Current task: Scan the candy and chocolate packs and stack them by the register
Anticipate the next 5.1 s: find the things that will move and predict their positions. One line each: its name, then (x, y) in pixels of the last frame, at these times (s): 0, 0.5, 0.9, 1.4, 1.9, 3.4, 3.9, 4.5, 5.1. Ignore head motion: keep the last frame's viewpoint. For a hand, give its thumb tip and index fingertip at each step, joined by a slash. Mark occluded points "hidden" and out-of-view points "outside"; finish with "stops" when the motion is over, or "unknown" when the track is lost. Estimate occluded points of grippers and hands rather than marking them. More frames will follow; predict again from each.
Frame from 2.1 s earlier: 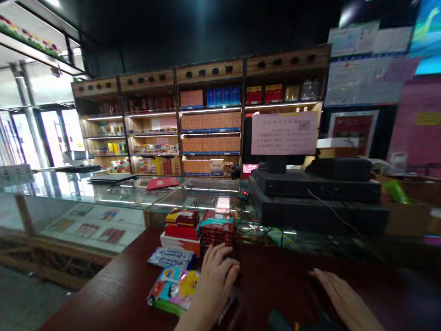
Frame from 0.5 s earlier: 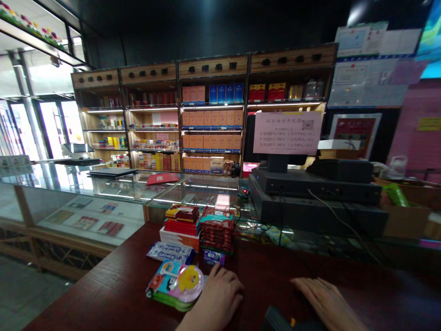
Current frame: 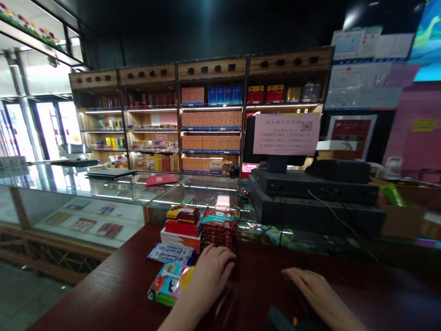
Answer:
brown and teal chocolate pack: (218, 217) (218, 217) (218, 217) (217, 217) (225, 217) (281, 250) (283, 262) (278, 266) (288, 270)
left hand: (231, 263)/(238, 260) (200, 213)/(206, 208) (202, 214)/(207, 216) (203, 214)/(209, 217) (209, 216)/(216, 205) (254, 262)/(262, 242) (263, 265)/(263, 256) (258, 252)/(257, 252) (271, 286)/(276, 247)
right hand: (289, 272)/(279, 275) (251, 235)/(245, 234) (232, 223)/(231, 216) (227, 228)/(228, 218) (235, 233)/(233, 214) (304, 270)/(294, 248) (305, 271)/(295, 256) (292, 271)/(289, 262) (297, 258)/(298, 256)

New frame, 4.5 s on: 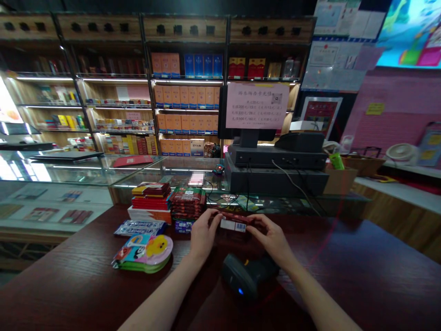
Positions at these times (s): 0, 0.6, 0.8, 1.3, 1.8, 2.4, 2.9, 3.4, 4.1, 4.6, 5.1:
brown and teal chocolate pack: (234, 222) (242, 225) (242, 224) (237, 225) (230, 221) (223, 218) (222, 218) (221, 217) (222, 217) (225, 218) (235, 224)
black handheld barcode scanner: (246, 275) (246, 275) (246, 275) (246, 275) (246, 275) (244, 272) (254, 246) (258, 244) (246, 267) (243, 273) (244, 270)
left hand: (220, 215)/(220, 216) (231, 241)/(236, 209) (230, 240)/(235, 207) (223, 235)/(230, 208) (220, 233)/(224, 208) (214, 230)/(218, 205) (213, 229)/(218, 205) (212, 229)/(218, 205) (213, 229)/(217, 205) (216, 229)/(219, 205) (222, 233)/(228, 210)
right hand: (247, 226)/(247, 220) (253, 216)/(255, 215) (253, 216)/(256, 215) (252, 218)/(250, 212) (258, 226)/(252, 214) (265, 286)/(241, 255) (267, 260)/(256, 236) (271, 261)/(261, 242) (258, 283)/(246, 254) (256, 302)/(243, 258) (265, 216)/(255, 220)

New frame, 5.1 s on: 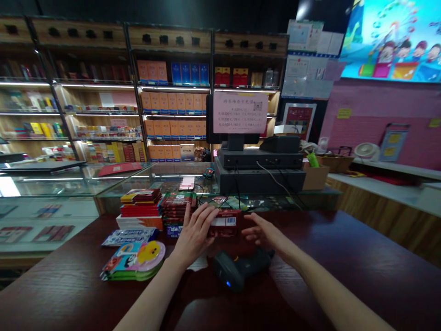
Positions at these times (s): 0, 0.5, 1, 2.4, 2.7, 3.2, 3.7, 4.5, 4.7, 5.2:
brown and teal chocolate pack: (225, 222) (226, 223) (226, 218) (248, 217) (264, 211) (276, 209) (283, 214) (284, 218) (286, 218) (288, 219)
left hand: (213, 233)/(218, 210) (211, 232)/(221, 214) (208, 228)/(219, 208) (235, 220)/(228, 210) (253, 213)/(243, 206) (264, 214)/(261, 207) (268, 214)/(274, 212) (272, 220)/(276, 220) (273, 223)/(278, 221) (276, 229)/(281, 223)
right hand: (252, 213)/(244, 218) (241, 214)/(233, 221) (242, 212)/(237, 216) (264, 235)/(262, 201) (280, 227)/(282, 201) (294, 224)/(288, 211) (300, 226)/(290, 215) (301, 227)/(291, 218) (302, 227)/(293, 218) (305, 228)/(296, 218)

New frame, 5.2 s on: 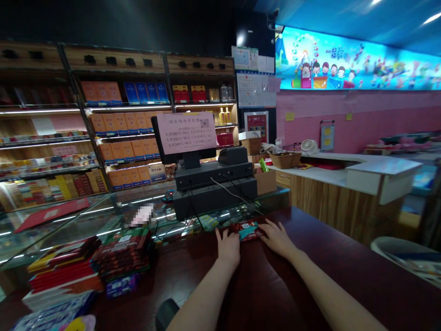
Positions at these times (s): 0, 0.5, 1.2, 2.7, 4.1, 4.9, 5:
brown and green chocolate pack: (125, 242) (125, 242) (125, 242) (133, 243) (178, 239) (180, 250) (180, 252)
left hand: (235, 248)/(241, 237) (224, 248)/(231, 242) (150, 252)/(162, 246) (116, 255)/(108, 245) (152, 266)/(158, 245) (157, 262)/(157, 262) (156, 260)/(156, 264)
right hand: (264, 236)/(256, 227) (261, 235)/(248, 226) (202, 244)/(191, 236) (151, 249)/(139, 238) (197, 247)/(187, 238) (192, 250)/(195, 251) (190, 249)/(196, 252)

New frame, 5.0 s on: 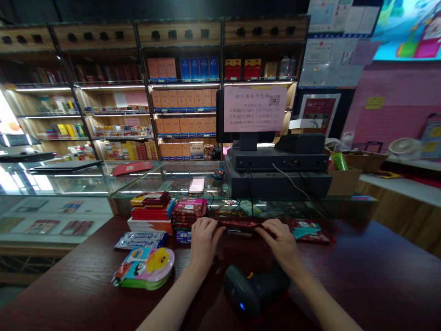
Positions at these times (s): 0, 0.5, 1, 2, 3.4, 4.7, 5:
brown and green chocolate pack: (239, 226) (239, 230) (241, 232) (237, 234) (218, 218) stops
black handheld barcode scanner: (252, 291) (252, 291) (252, 291) (252, 291) (246, 283) (248, 274) (243, 287)
left hand: (221, 227)/(220, 229) (221, 228)/(214, 207) (231, 247)/(229, 211) (225, 244)/(230, 215) (209, 231)/(210, 208) stops
right hand: (257, 228)/(258, 232) (257, 226)/(258, 231) (257, 223)/(258, 229) (255, 226)/(253, 227) (272, 296)/(249, 271) (270, 289)/(247, 259) (268, 306)/(242, 268)

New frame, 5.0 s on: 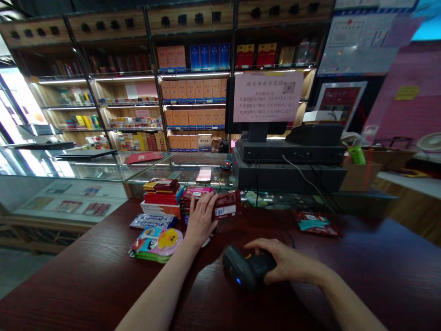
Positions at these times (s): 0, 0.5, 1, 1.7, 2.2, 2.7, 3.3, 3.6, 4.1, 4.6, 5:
brown and green chocolate pack: (225, 204) (232, 208) (243, 219) (244, 218) (247, 212) (247, 211) (243, 209) (242, 210) (238, 207) (251, 202) (293, 205)
left hand: (214, 217)/(217, 195) (219, 219)/(224, 198) (225, 225)/(236, 207) (226, 227)/(233, 202) (226, 224)/(235, 205) (235, 226)/(225, 199) (232, 224)/(223, 197) (231, 223)/(226, 199) (227, 221)/(225, 201) (234, 214)/(236, 194) (274, 219)/(279, 196)
right hand: (269, 285)/(246, 251) (259, 230)/(254, 224) (261, 219)/(258, 214) (262, 220)/(262, 224) (265, 218)/(263, 217) (269, 219)/(262, 215) (264, 220)/(258, 212) (264, 221)/(256, 210) (260, 228)/(254, 204) (273, 221)/(268, 200) (320, 227)/(315, 204)

